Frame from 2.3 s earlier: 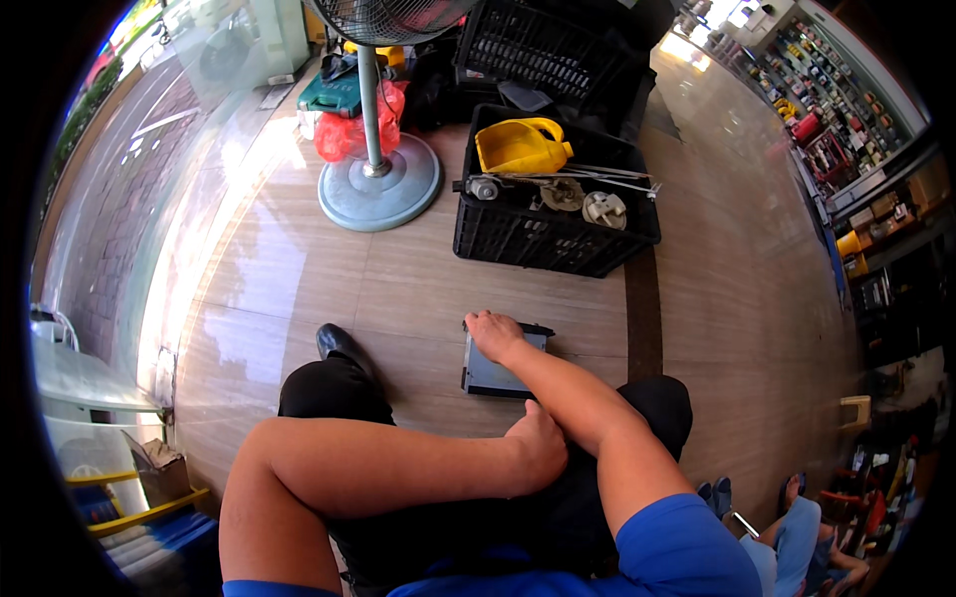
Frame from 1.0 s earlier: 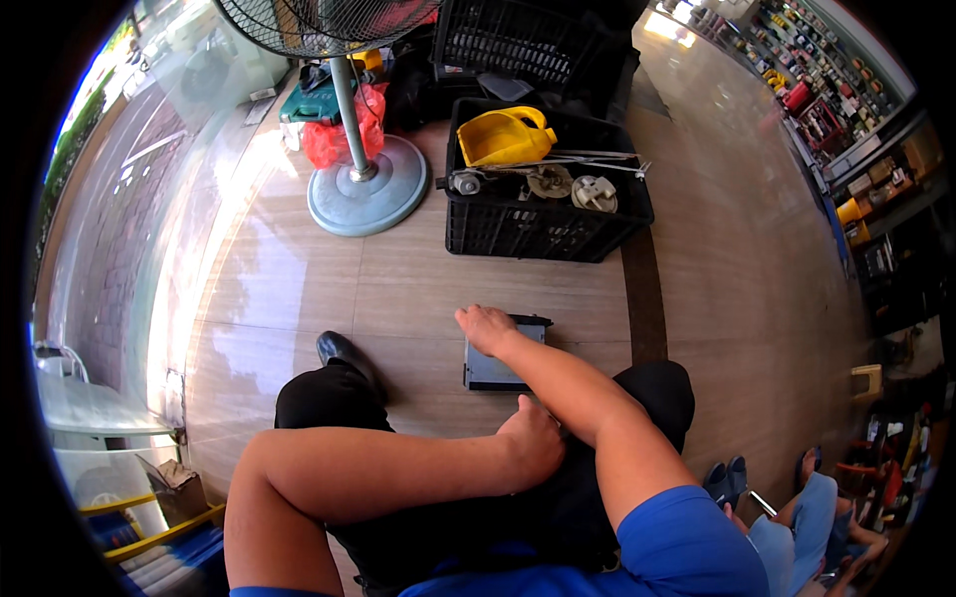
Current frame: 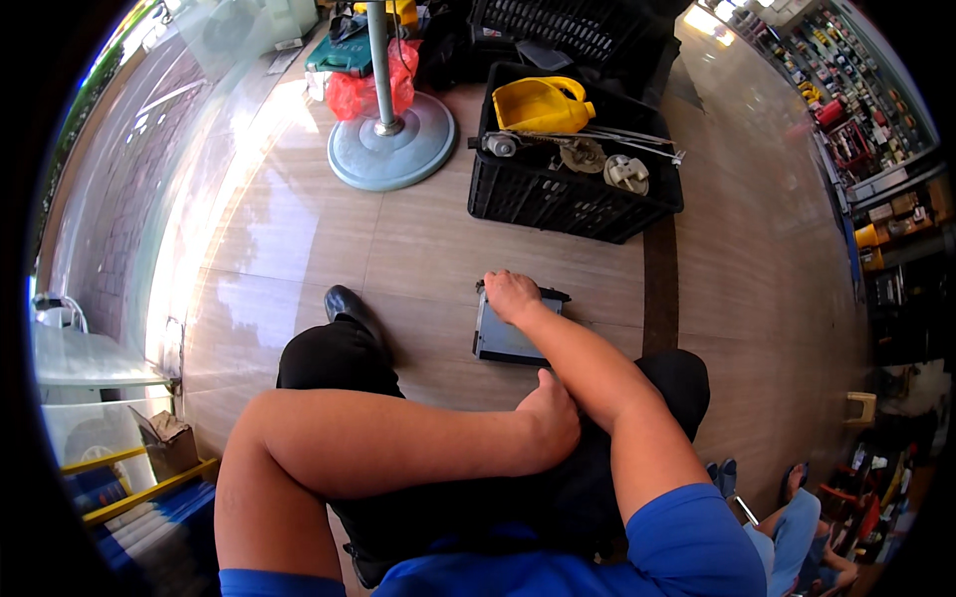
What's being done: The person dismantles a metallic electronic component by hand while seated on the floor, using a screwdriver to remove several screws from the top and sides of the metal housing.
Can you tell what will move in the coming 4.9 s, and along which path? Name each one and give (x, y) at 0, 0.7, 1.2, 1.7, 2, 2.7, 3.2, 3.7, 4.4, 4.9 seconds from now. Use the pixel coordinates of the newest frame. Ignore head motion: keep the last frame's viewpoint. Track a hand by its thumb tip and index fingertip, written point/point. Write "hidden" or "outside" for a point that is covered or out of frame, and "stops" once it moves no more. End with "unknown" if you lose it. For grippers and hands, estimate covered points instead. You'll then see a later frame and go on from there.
small green-handled screwdriver: hidden hidden hidden hidden hidden hidden (495, 297) (470, 294) stops
left hand: (556, 437)/(555, 422) (557, 437)/(556, 419) (557, 435)/(556, 416) (555, 437)/(555, 418) (555, 438)/(554, 420) (552, 435)/(553, 415) (538, 431)/(541, 410) (528, 428)/(528, 414) stops
right hand: (491, 289)/(492, 287) (495, 291)/(493, 288) (492, 294)/(489, 291) (497, 295)/(496, 295) (503, 295)/(502, 294) (517, 303)/(515, 303) (493, 300)/(497, 300) (484, 298)/(483, 299) stops

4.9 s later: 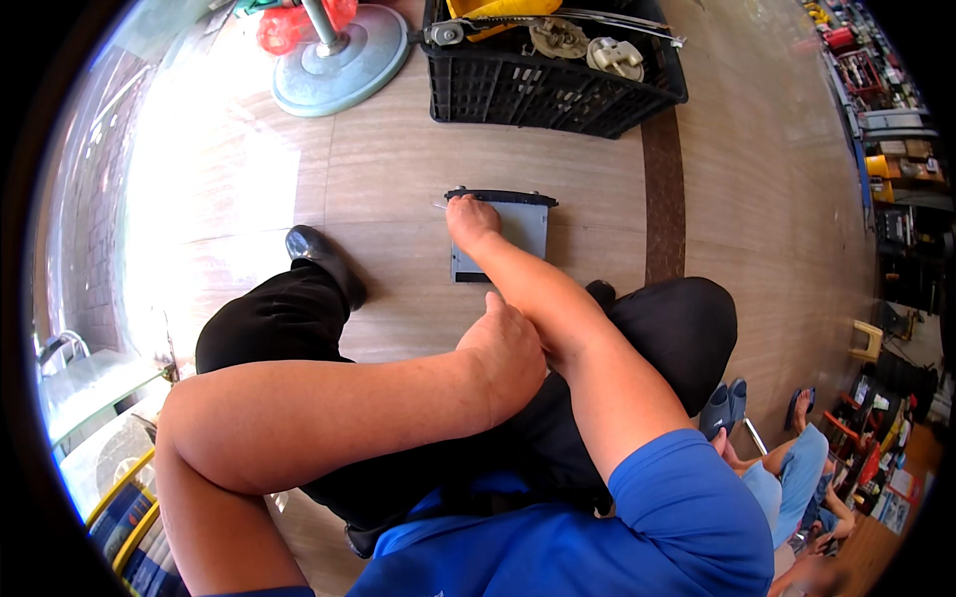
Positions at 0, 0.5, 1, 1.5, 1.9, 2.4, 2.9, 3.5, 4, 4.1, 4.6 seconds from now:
small green-handled screwdriver: (445, 207) (441, 205) (443, 207) (442, 208) hidden hidden hidden (599, 228) (592, 227) (594, 226) (587, 245)
right hand: (457, 212)/(459, 210) (453, 210)/(456, 211) (456, 210)/(458, 210) (454, 207)/(457, 209) (455, 210)/(458, 209) (463, 211)/(464, 209) (534, 205)/(539, 205) (592, 232)/(595, 236) (586, 230)/(589, 234) (588, 229)/(591, 233) (581, 250)/(582, 256)

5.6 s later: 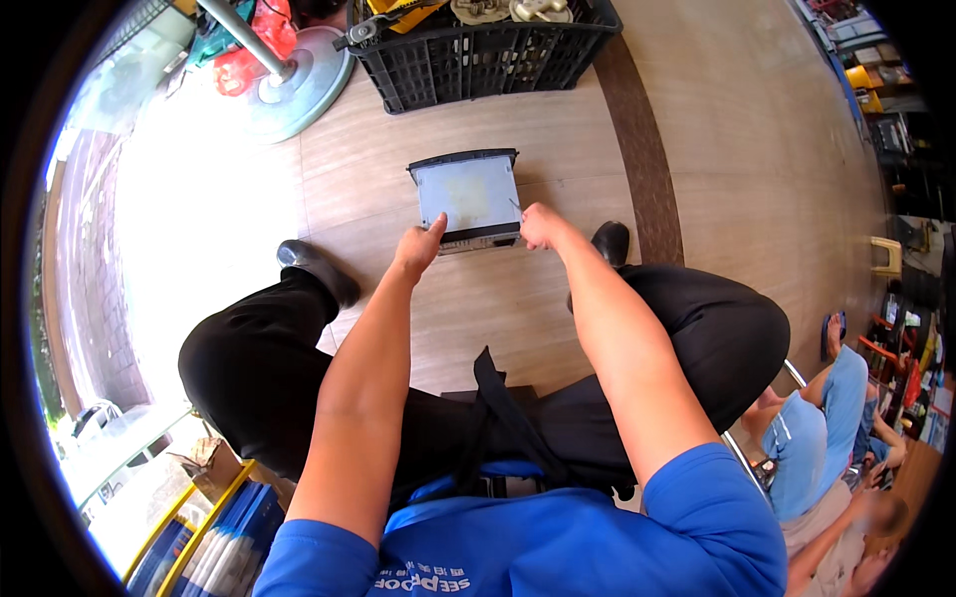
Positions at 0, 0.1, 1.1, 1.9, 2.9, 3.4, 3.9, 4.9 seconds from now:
metal car stereo unit: (468, 199) (465, 197) (472, 163) stops
small green-handled screwdriver: (520, 210) (518, 194) (569, 141) (560, 90) (515, 117) (504, 118) stops
left hand: (439, 214)/(429, 239) (437, 201)/(424, 230) (440, 176)/(429, 172) (374, 108)/(369, 51) (406, 210)/(411, 166) (407, 213)/(411, 170) (401, 216)/(405, 174) (403, 220)/(409, 178)
right hand: (522, 231)/(522, 237) (526, 217)/(525, 224) (582, 161)/(575, 156) (568, 96)/(562, 87) (519, 128)/(519, 121) (511, 129)/(511, 124) (512, 139)/(508, 131) (516, 132)/(510, 132)

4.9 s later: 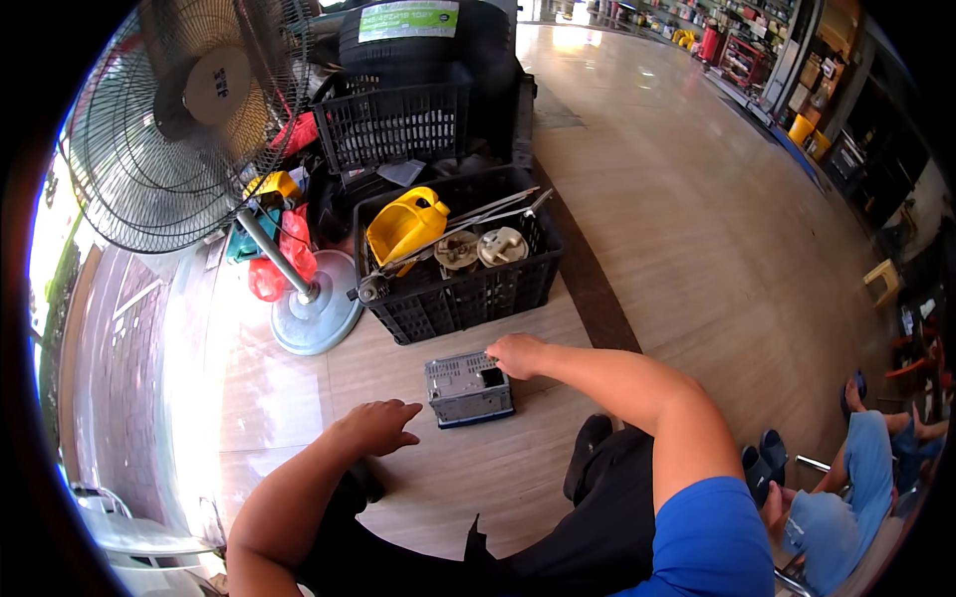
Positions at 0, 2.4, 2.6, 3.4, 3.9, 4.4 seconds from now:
small green-handled screwdriver: (490, 355) (510, 343) (505, 341) (576, 434) (578, 465) (576, 495)
left hand: (416, 441)/(418, 408) (427, 435)/(428, 407) (431, 435)/(432, 401) (608, 485)/(607, 467) (548, 511)/(563, 499) (546, 536)/(565, 525)
right hand: (500, 361)/(497, 361) (515, 346)/(511, 341) (511, 342)/(505, 336) (633, 506)/(639, 491) (578, 586)/(584, 583) (590, 584)/(592, 581)

